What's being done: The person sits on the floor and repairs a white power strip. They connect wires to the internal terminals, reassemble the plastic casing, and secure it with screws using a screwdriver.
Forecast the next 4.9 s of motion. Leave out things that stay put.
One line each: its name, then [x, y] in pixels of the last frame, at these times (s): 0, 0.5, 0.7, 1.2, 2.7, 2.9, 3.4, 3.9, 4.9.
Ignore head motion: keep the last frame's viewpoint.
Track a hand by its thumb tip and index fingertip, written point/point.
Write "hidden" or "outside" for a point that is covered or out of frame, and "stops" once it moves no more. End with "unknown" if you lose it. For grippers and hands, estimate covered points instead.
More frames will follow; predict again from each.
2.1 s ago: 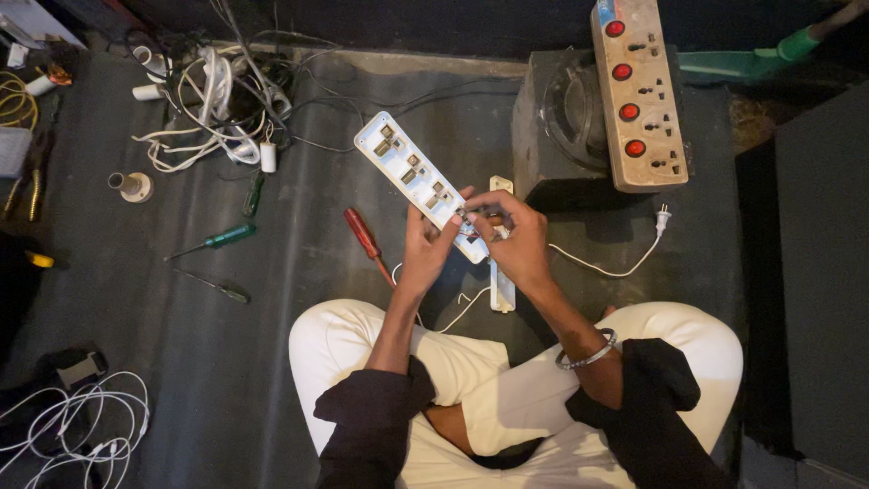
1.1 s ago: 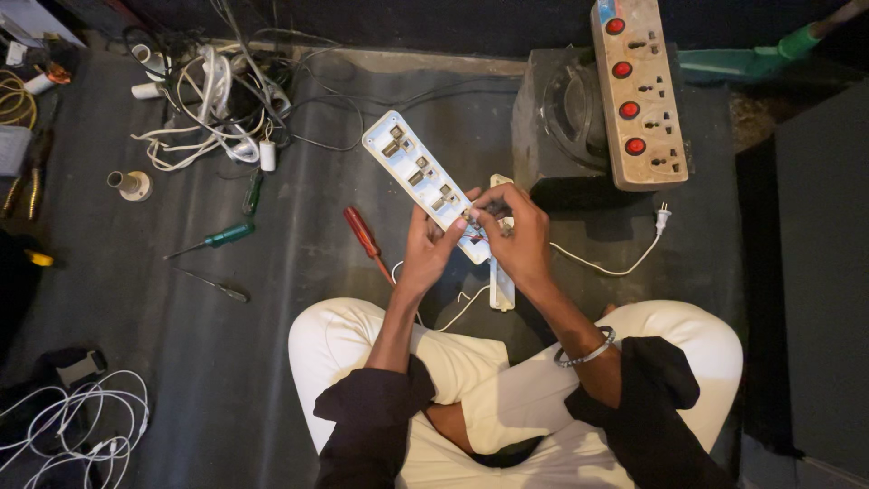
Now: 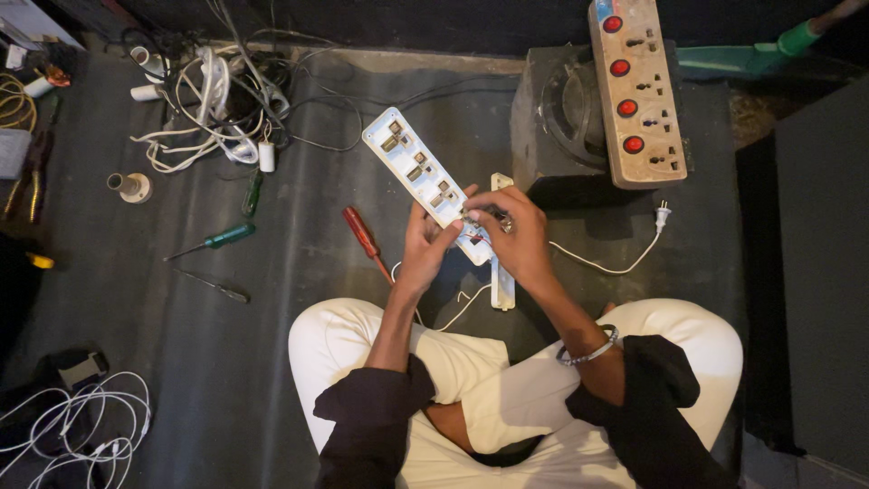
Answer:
opened white power strip: [428, 185] [421, 182] [421, 182] [420, 182] [424, 185] [422, 184] [428, 181] [451, 177] [458, 176]
left hand: [460, 221]/[447, 187] [455, 216]/[437, 183] [454, 216]/[439, 185] [449, 215]/[434, 180] [472, 237]/[439, 182] [472, 233]/[438, 182] [464, 229]/[440, 190] stops

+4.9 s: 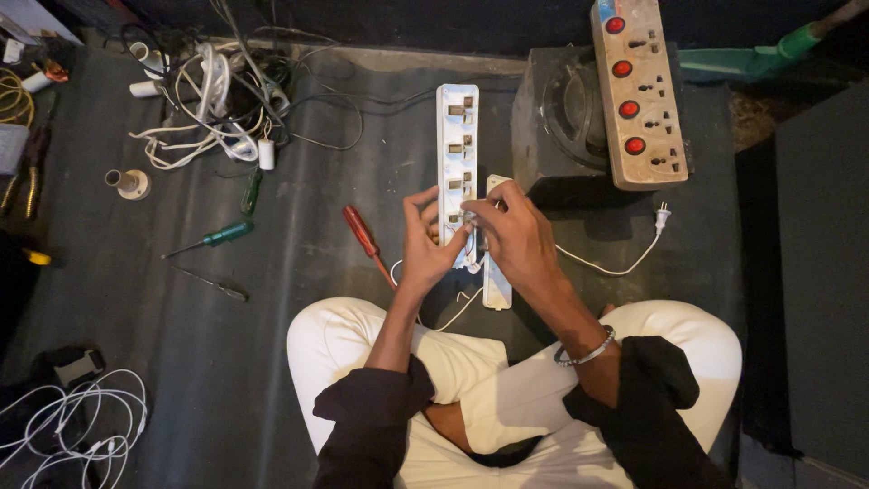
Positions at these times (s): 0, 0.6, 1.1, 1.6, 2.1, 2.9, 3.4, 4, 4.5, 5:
opened white power strip: [459, 175] [466, 175] [470, 176] [467, 175] [466, 175] [476, 177] [478, 177] [482, 181] [483, 184] [490, 183]
left hand: [469, 225]/[437, 192] [468, 227]/[442, 186] [468, 228]/[445, 185] [467, 227]/[441, 181] [468, 227]/[440, 182] [471, 230]/[448, 183] [471, 233]/[449, 184] [473, 235]/[455, 187] [473, 235]/[457, 186] [477, 238]/[462, 190]
right hand: [477, 225]/[468, 204] [479, 228]/[464, 205] [484, 228]/[463, 207] [473, 226]/[468, 208] [472, 222]/[474, 207] [482, 223]/[471, 206] [479, 219]/[479, 202] [487, 219]/[477, 192] [493, 220]/[477, 193] [484, 217]/[488, 194]

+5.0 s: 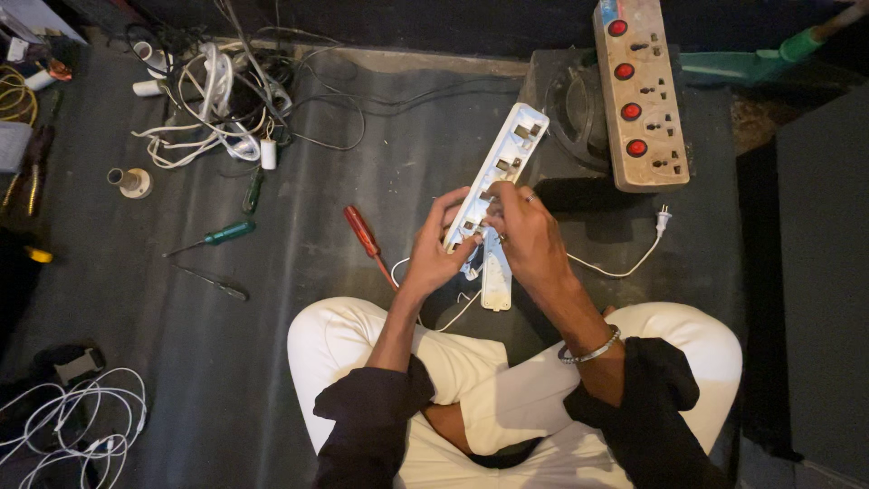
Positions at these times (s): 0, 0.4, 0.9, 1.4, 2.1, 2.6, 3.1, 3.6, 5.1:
opened white power strip: [494, 185] [491, 182] [472, 181] [467, 177] [467, 175] [472, 177] [478, 179] stops
left hand: [481, 240]/[466, 191] [480, 237]/[471, 215] [478, 231]/[476, 215] [474, 229]/[472, 212] [475, 229]/[460, 205] [479, 230]/[473, 217] [481, 234]/[478, 220] stops
right hand: [488, 218]/[493, 195] [487, 216]/[498, 205] [484, 213]/[490, 201] [494, 209]/[497, 191] [494, 202]/[494, 186] [489, 202]/[501, 173] [489, 210]/[483, 187] [493, 206]/[487, 184] [497, 209]/[490, 197]

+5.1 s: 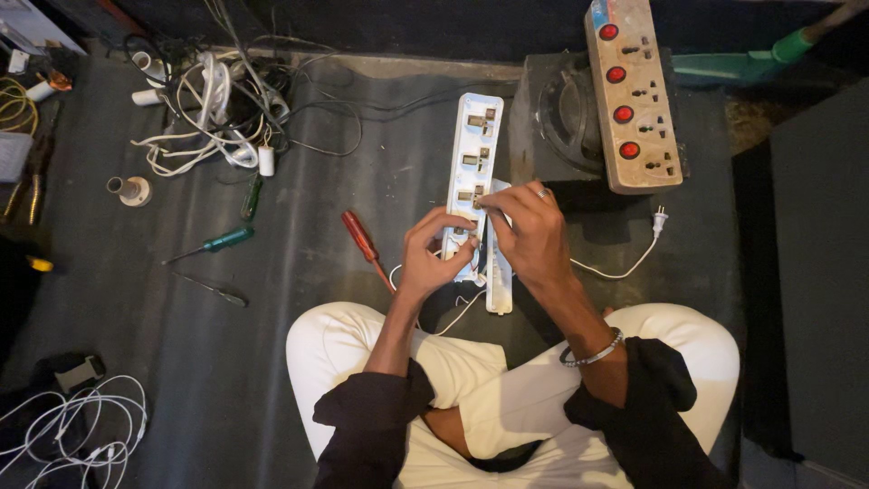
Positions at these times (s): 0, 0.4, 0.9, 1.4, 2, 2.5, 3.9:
left hand: [474, 241]/[471, 226] [472, 237]/[468, 223] [471, 238]/[466, 224] [474, 241]/[471, 225] [473, 242]/[470, 226] [473, 240]/[470, 202] [486, 248]/[489, 211]
right hand: [491, 212]/[483, 200] [487, 219]/[478, 204] [485, 215]/[483, 197] [485, 216]/[482, 204] [485, 219]/[476, 202] [481, 211]/[489, 184] [498, 194]/[501, 175]

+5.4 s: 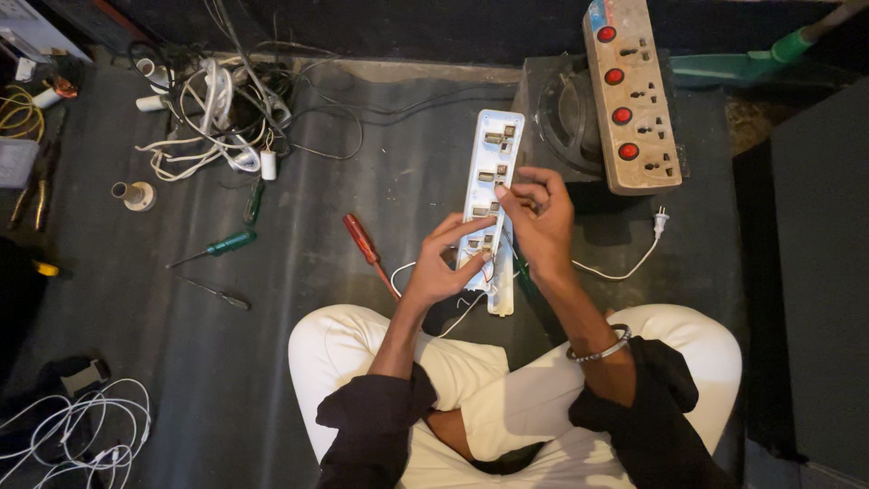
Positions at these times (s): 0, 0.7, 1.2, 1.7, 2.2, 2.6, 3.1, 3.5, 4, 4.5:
left hand: [487, 256]/[492, 221] [482, 250]/[485, 212] [483, 251]/[487, 214] [485, 255]/[491, 219] [488, 258]/[499, 226] [488, 258]/[498, 224] [488, 257]/[496, 223] [486, 255]/[493, 220] [485, 255]/[489, 221] [481, 252]/[467, 206]
right hand: [501, 193]/[519, 171] [491, 203]/[488, 189] [500, 193]/[489, 192] [502, 192]/[494, 195] [502, 187]/[497, 191] [507, 186]/[496, 198] [503, 190]/[494, 193] [504, 189]/[489, 191] stops

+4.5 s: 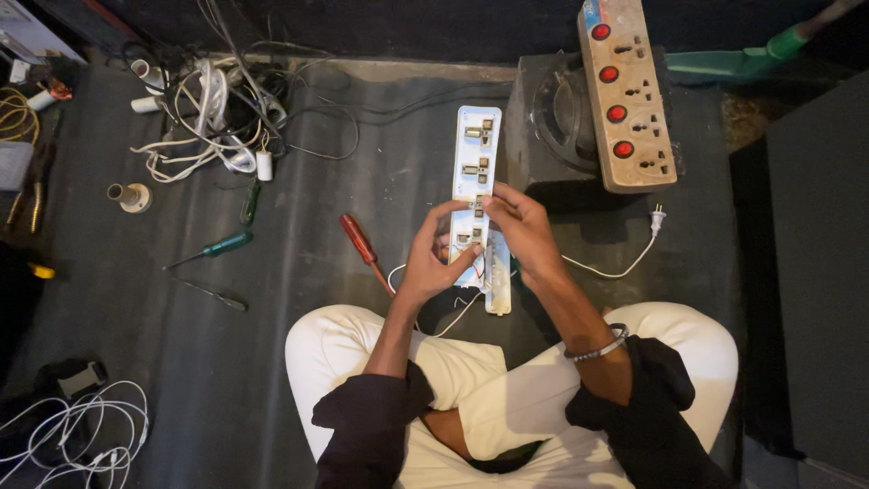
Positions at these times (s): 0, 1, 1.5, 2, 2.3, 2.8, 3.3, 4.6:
opened white power strip: [472, 196] [470, 193] [461, 189] [449, 182] [446, 181] [447, 181] [445, 181] [440, 180]
left hand: [478, 251]/[463, 205] [477, 247]/[462, 199] [474, 242]/[448, 191] [465, 233]/[415, 182] [465, 232]/[425, 180] [460, 230]/[429, 183] stops
right hand: [487, 202]/[480, 189] [479, 214]/[482, 183] [480, 209]/[486, 179] [475, 218]/[476, 187] [471, 224]/[471, 189] [469, 224]/[467, 191] [470, 226]/[467, 189] [468, 216]/[466, 187]

